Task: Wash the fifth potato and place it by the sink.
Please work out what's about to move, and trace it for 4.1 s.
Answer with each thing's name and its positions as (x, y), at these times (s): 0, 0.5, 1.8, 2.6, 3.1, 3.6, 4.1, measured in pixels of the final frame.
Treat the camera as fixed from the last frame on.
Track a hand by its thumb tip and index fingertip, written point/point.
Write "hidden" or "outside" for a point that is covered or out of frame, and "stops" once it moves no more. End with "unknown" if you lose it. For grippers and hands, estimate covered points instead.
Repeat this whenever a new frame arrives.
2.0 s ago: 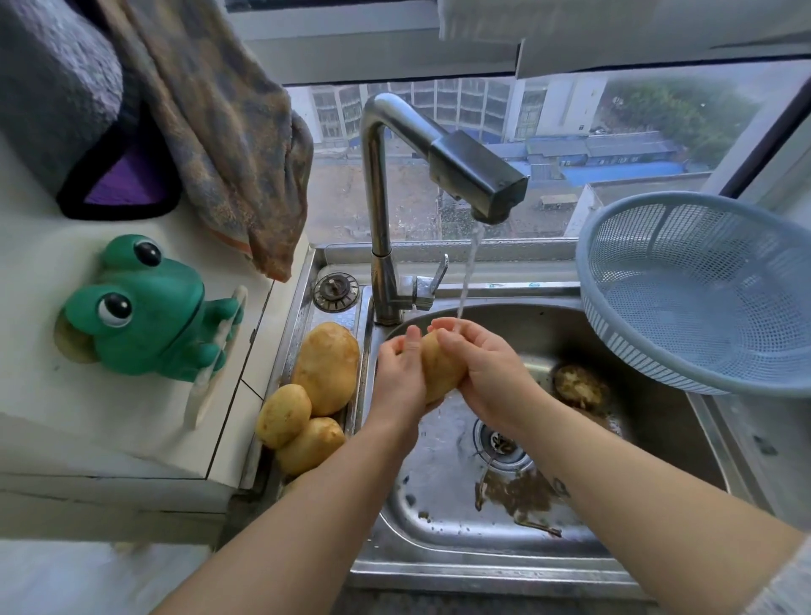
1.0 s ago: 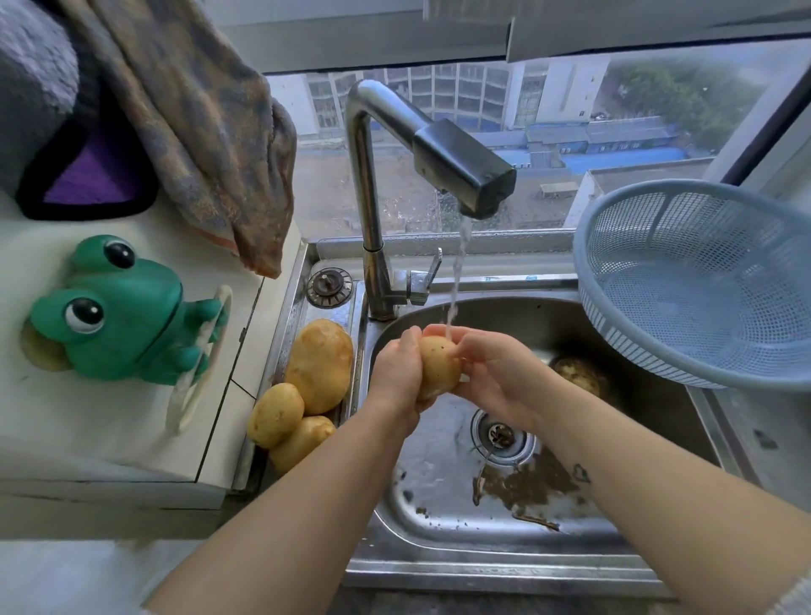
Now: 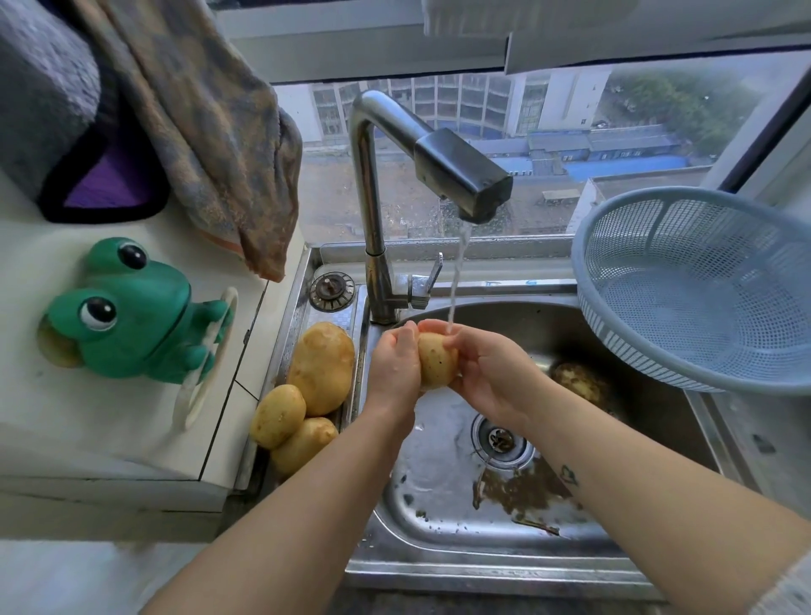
oblong yellow potato: (436, 360) (435, 361) (459, 339) (463, 348) (468, 337) (454, 339) (429, 328)
left hand: (406, 321)/(425, 331) (406, 320)/(426, 328) (439, 313)/(453, 346) (452, 340)/(469, 329) (439, 330)/(463, 324) (434, 307)/(437, 304) (396, 303)/(417, 297)
right hand: (442, 348)/(413, 333) (431, 341)/(412, 329) (457, 291)/(451, 303) (469, 300)/(451, 303) (475, 304)/(472, 313) (468, 313)/(448, 321) (421, 319)/(434, 307)

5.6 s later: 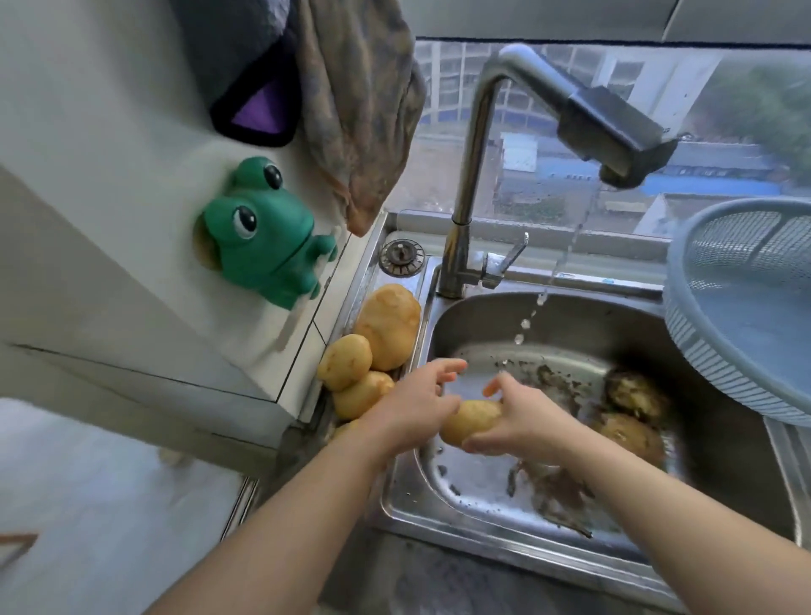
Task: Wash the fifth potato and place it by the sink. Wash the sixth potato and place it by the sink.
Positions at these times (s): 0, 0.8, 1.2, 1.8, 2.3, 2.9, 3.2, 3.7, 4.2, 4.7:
oblong yellow potato: (470, 421) (370, 404) (386, 396) (358, 405) stops
oval brownish potato: (630, 439) (630, 439) (630, 439) (627, 432) (617, 443) (545, 372) (528, 357) (518, 341) (528, 346) (516, 353)
left hand: (457, 397)/(466, 356) (359, 422)/(356, 359) (388, 410)/(397, 369) (570, 438)/(563, 422) (585, 427)/(574, 413) (514, 341)/(532, 352) (501, 314)/(528, 347) (546, 354)/(515, 330) (556, 370)/(531, 340) (539, 377)/(512, 342)
right hand: (458, 445)/(482, 397) (347, 426)/(363, 361) (380, 422)/(384, 373) (616, 465)/(622, 429) (613, 445)/(595, 416) (513, 341)/(523, 336) (505, 315)/(501, 305) (519, 300)/(503, 315) (523, 305)/(513, 320) (515, 312)/(503, 326)

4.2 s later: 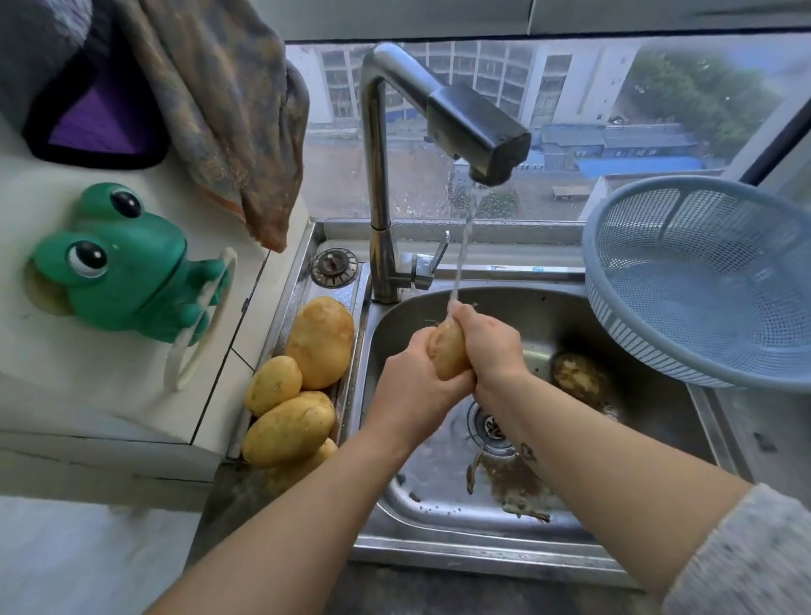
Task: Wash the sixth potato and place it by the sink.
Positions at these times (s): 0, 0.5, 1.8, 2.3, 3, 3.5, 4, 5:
oval brownish potato: (450, 347) (439, 357) (436, 378) (461, 369) (437, 362) (431, 377) (440, 370) (439, 375)
left hand: (482, 368)/(457, 340) (468, 377)/(440, 344) (457, 357)/(464, 368) (428, 337)/(451, 346) (434, 320)/(442, 345) (431, 345)/(442, 361) (424, 331)/(451, 347) (440, 319)/(457, 340)
right hand: (448, 305)/(440, 321) (442, 313)/(432, 328) (451, 332)/(426, 336) (437, 330)/(442, 335) (466, 320)/(442, 331) (457, 329)/(443, 347) (450, 318)/(447, 327) (444, 314)/(446, 313)

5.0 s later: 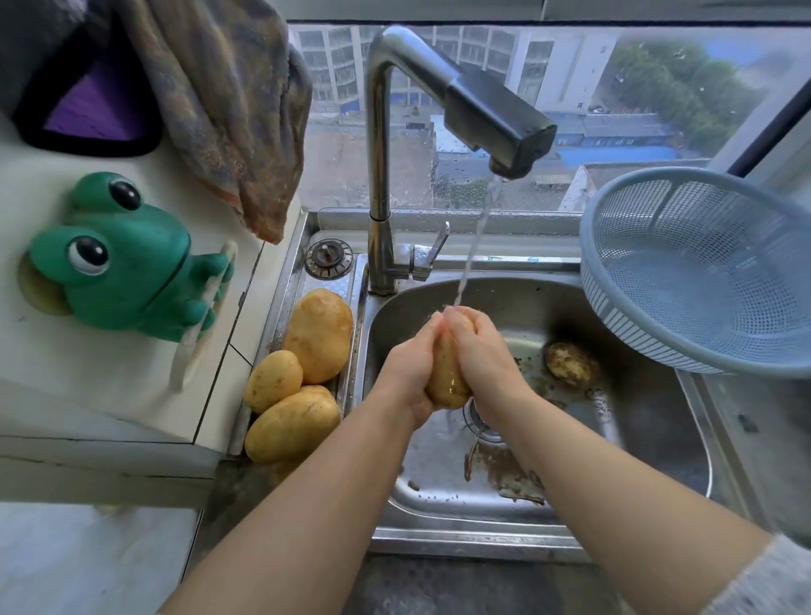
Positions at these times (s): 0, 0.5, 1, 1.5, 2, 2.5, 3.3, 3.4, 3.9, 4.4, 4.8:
oval brownish potato: (447, 368) (459, 367) (449, 360) (449, 354) (451, 349) (442, 346) (452, 351) (445, 349) (443, 341) (445, 340) (441, 345)
left hand: (443, 311)/(460, 332) (451, 329)/(468, 328) (432, 335)/(439, 327) (433, 330)/(429, 316) (437, 324)/(427, 309) (414, 324)/(446, 335) (422, 314)/(443, 318) (418, 314)/(446, 329) (423, 311)/(449, 322) (430, 310)/(461, 324) (431, 313)/(457, 340)
right hand: (447, 306)/(447, 305) (449, 320)/(456, 317) (440, 337)/(452, 310) (443, 343)/(452, 307) (445, 342)/(449, 305) (420, 336)/(436, 292) (459, 298)/(443, 299) (431, 324)/(439, 297) (423, 322)/(440, 287) (432, 306)/(437, 291) (445, 344)/(430, 307)

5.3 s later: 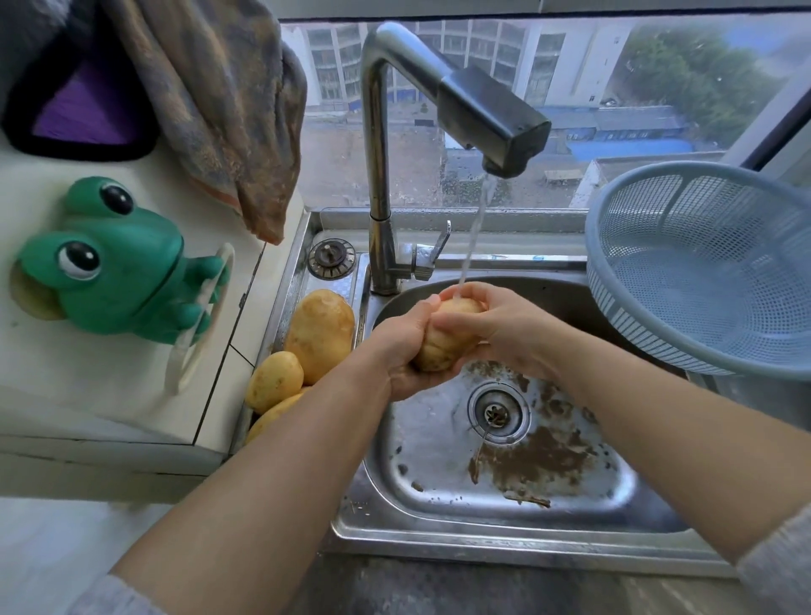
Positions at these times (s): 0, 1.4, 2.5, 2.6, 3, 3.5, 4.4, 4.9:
oval brownish potato: (447, 335) (448, 341) (450, 329) (450, 330) (453, 339) (468, 325) (448, 324) (443, 327)
left hand: (440, 295)/(459, 312) (444, 314)/(472, 324) (437, 311)/(477, 344) (432, 302)/(466, 331) (462, 317)/(419, 297) (429, 295)/(437, 301) (423, 293)/(401, 285) (423, 293)/(400, 284)
right hand: (430, 328)/(431, 303) (461, 293)/(440, 308) (437, 308)/(443, 293) (460, 279)/(452, 287) (488, 313)/(473, 328) (455, 311)/(466, 291) (451, 305)/(442, 297) (451, 320)/(441, 300)

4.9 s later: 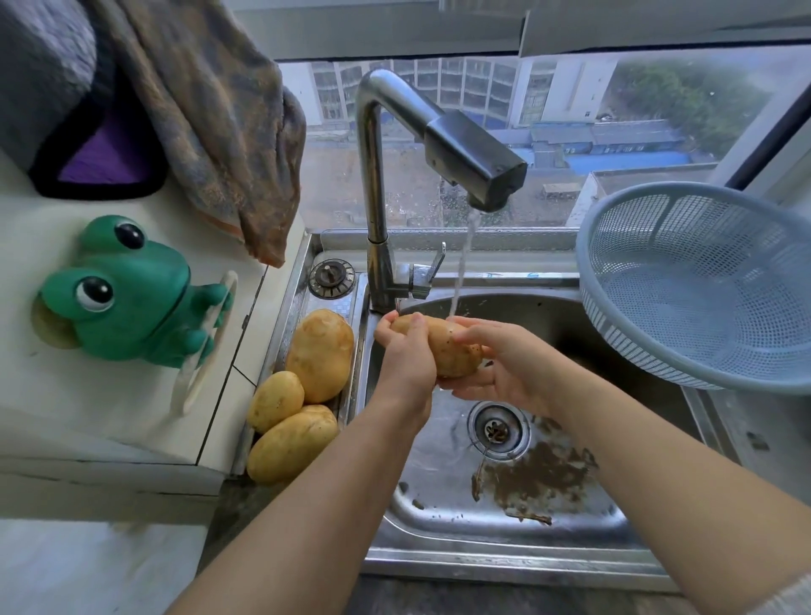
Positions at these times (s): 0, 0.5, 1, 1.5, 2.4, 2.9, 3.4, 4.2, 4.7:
oval brownish potato: (438, 346) (434, 346) (435, 343) (438, 346) (432, 344) (428, 350) (433, 347) (430, 336) (428, 326)
left hand: (419, 313)/(397, 304) (413, 315)/(392, 304) (417, 311)/(394, 298) (419, 311)/(400, 301) (402, 311)/(423, 329) (395, 318)/(412, 335) (400, 314)/(417, 327) (400, 301)/(401, 312) (410, 290)/(394, 286)
right hand: (446, 340)/(437, 320) (447, 349)/(432, 327) (446, 343)/(435, 325) (439, 342)/(427, 323) (430, 339)/(423, 315) (448, 345)/(424, 325) (451, 340)/(428, 323) (442, 336)/(430, 310) (444, 303)/(437, 298)

